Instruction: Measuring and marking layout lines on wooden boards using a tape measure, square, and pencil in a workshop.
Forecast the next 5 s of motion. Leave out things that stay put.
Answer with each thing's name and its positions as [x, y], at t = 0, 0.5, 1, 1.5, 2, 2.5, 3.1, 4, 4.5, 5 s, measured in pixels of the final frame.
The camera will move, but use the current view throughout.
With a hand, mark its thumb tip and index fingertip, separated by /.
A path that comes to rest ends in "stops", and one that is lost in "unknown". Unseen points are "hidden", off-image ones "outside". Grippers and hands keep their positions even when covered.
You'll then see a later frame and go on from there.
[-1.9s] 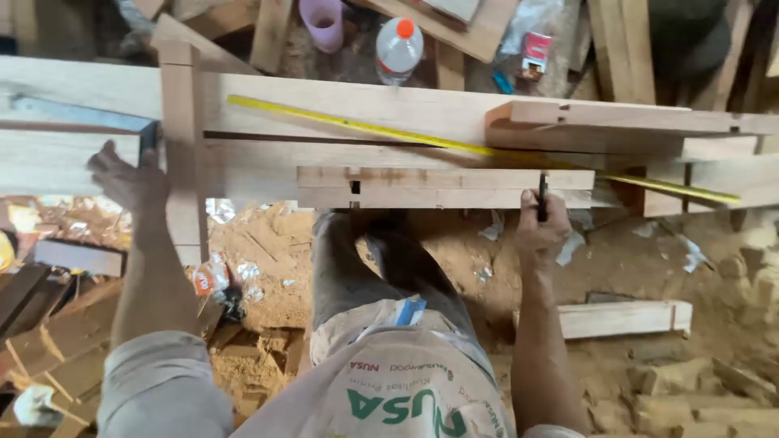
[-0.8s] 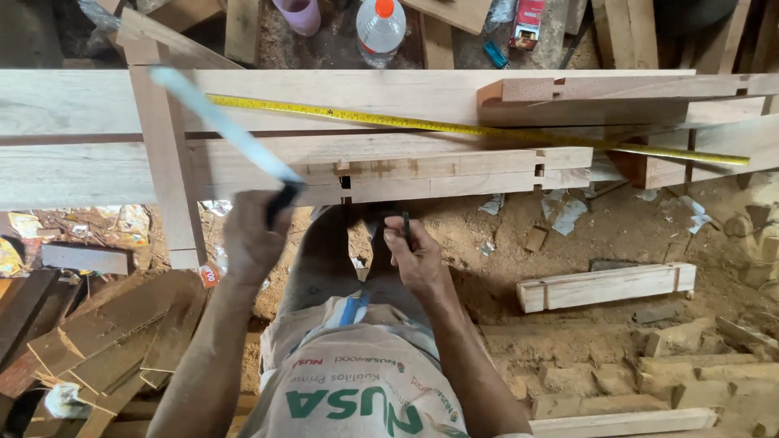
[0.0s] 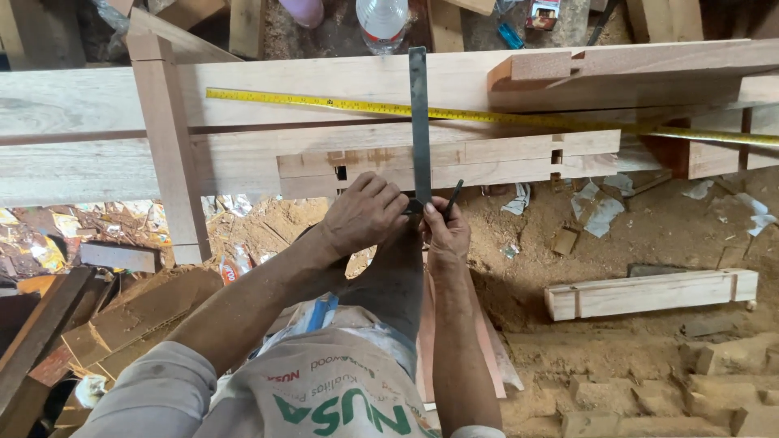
black pencil: [453, 198] [455, 193] [453, 194] [454, 192] [453, 191] [487, 194] [465, 185] [465, 185] [463, 191] [464, 198]
left hand: [411, 213]/[401, 199] [412, 214]/[424, 162] stops
right hand: [429, 205]/[433, 200] [430, 198]/[432, 195] [431, 199]/[433, 195] [432, 199]/[434, 194] [430, 197]/[431, 192] [470, 191]/[461, 193] [447, 173]/[454, 163] [450, 174]/[451, 170] [449, 181]/[447, 177] [446, 186]/[443, 184]

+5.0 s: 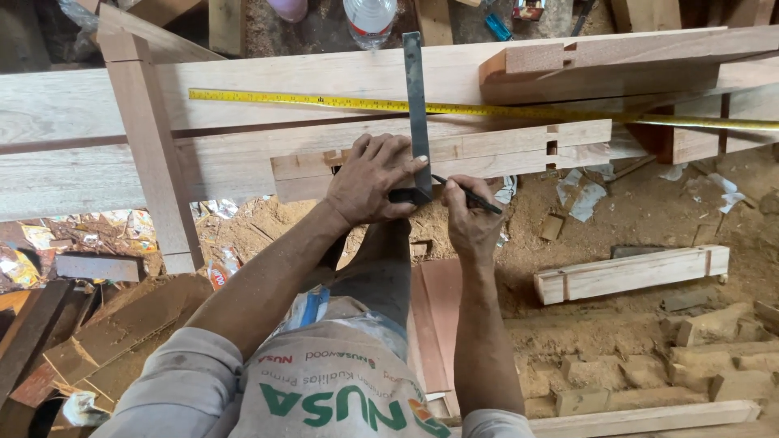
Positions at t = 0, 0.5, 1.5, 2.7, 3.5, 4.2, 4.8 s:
black pencil: [467, 193] [464, 193] [454, 165] [463, 188] [470, 174] [459, 178] [459, 179]
right hand: [449, 183]/[446, 180] [449, 179]/[445, 177] [437, 154]/[439, 148] [447, 179]/[444, 178] [454, 162]/[453, 155] [442, 167]/[443, 162] [443, 168]/[442, 165]

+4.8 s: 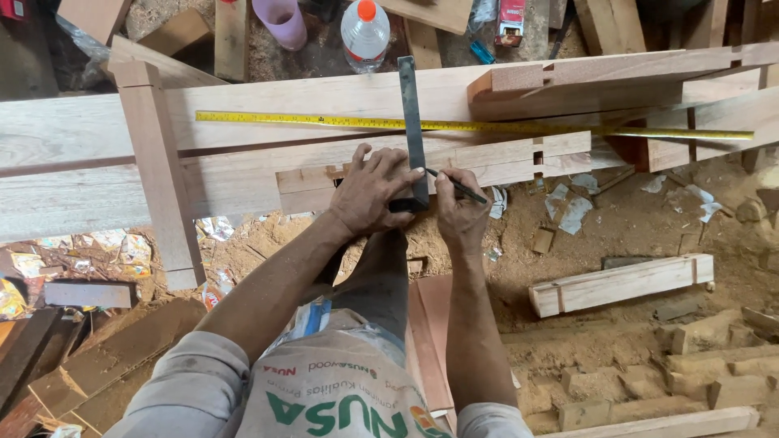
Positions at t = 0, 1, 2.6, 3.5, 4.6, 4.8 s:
metal try square: [414, 139] [413, 136] [412, 134] [332, 121] [239, 131] [234, 127]
black pencil: [458, 186] [456, 192] [452, 188] hidden hidden [478, 242]
left hand: [410, 215]/[422, 169] [410, 213]/[421, 167] [408, 215]/[422, 166] [350, 203]/[336, 184] [275, 193]/[258, 180] [269, 185]/[251, 172]
right hand: [442, 176]/[440, 174] [443, 182]/[440, 181] [438, 180]/[437, 177] [470, 274]/[466, 275] [458, 262]/[460, 263] [472, 249]/[471, 253]

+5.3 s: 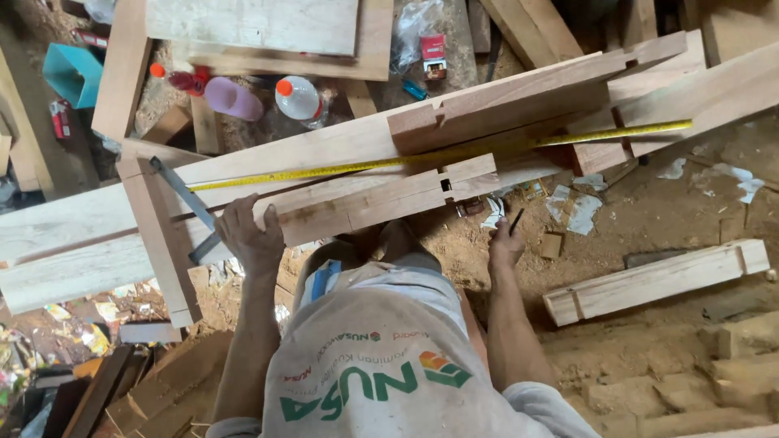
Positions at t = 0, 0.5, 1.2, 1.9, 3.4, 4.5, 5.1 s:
black pencil: [515, 221] [533, 197] [519, 222] hidden [501, 205] [342, 242] [374, 207]
notched wooden board with brown stains: [371, 195] [352, 211] [316, 220] [316, 220] [346, 193] [268, 227] [300, 229]
left hand: [272, 205]/[258, 198] [294, 213]/[281, 203] [301, 314]/[294, 317] [309, 335]/[305, 332] [396, 205]/[375, 179] [238, 231]/[247, 238] [240, 241]/[231, 248]
right hand: [503, 223]/[497, 229] [522, 190]/[515, 195] [509, 220]/[503, 229] [455, 264]/[461, 268] [474, 207]/[485, 210] [356, 232]/[340, 222] [384, 223]/[373, 203]

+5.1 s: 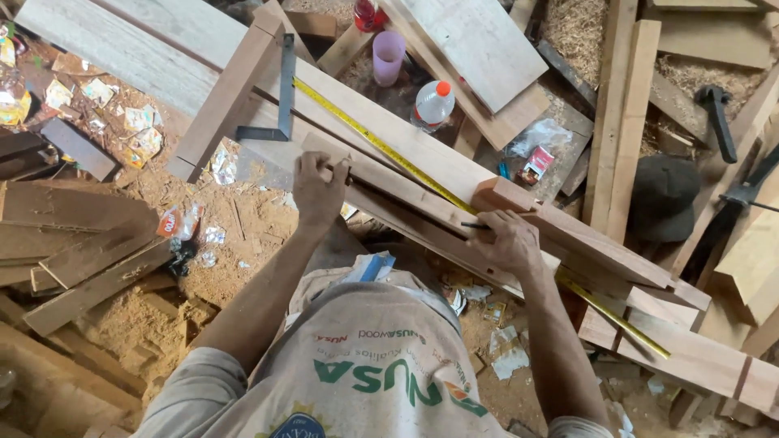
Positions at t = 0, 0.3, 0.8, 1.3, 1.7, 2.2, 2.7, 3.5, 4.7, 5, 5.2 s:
black pencil: [476, 225] [492, 220] [546, 262] [549, 263] [555, 257] [556, 255] [559, 263] [546, 265] [549, 268] [547, 267] [544, 264]
notched wooden board with brown stains: [408, 195] [413, 194] [426, 204] [420, 201] [425, 193] [430, 195] stops
notched wooden board: [402, 219] [404, 216] [415, 226] [417, 224] [422, 219] [425, 221] [426, 228] [417, 223] stops
left hand: [346, 162]/[328, 161] [335, 148]/[311, 136] [322, 146]/[315, 150] [318, 144]/[314, 140] [322, 144]/[314, 140] [319, 149]/[316, 145] [318, 147]/[319, 151] [320, 140]/[317, 144] [324, 141]/[319, 147] [325, 141]/[321, 149] [319, 144]/[318, 151]
right hand: [473, 243]/[478, 222] [489, 232]/[500, 223] [540, 252]/[538, 267] [541, 251]/[543, 269] [551, 246]/[548, 261] [551, 248]/[552, 267] [550, 255]/[553, 275] [537, 255]/[537, 269] stops

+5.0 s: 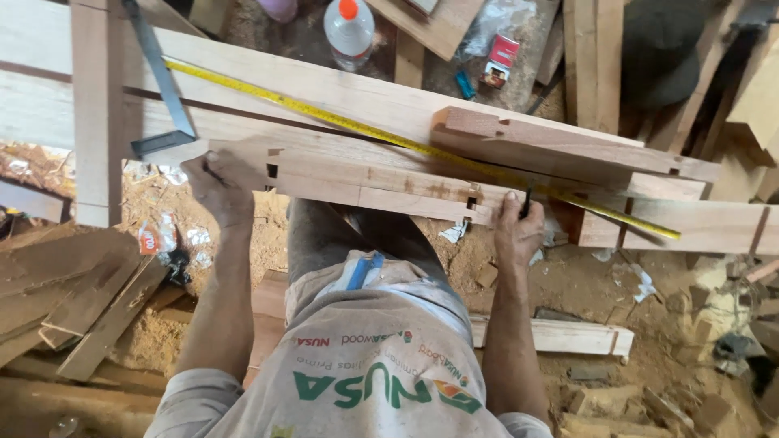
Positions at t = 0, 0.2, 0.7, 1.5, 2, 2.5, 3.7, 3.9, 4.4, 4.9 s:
black pencil: [526, 203] [523, 198] [531, 194] [543, 190] [542, 190] [531, 191] [535, 197] [536, 202] [536, 196] [537, 195]
notched wooden board with brown stains: [365, 176] [364, 176] [371, 172] [374, 168] [378, 169] [367, 167] [375, 169] [376, 171] [377, 171] [382, 172]
notched wooden board: [363, 198] [361, 198] [369, 195] [374, 191] [377, 191] [365, 190] [371, 191] stops
left hand: [211, 151]/[215, 159] [203, 161]/[210, 165] [209, 162]/[216, 161] [200, 163]/[210, 165] [211, 161]/[221, 162] [209, 155]/[215, 160] [216, 149]/[220, 152] stops
right hand: [506, 195]/[511, 205] [507, 191]/[514, 202] [515, 189]/[524, 199] [522, 184]/[531, 196] [523, 183]/[532, 195] [515, 180]/[522, 193] [522, 191]/[526, 202] [525, 193]/[529, 203] [522, 190]/[527, 198] [527, 188]/[530, 192]

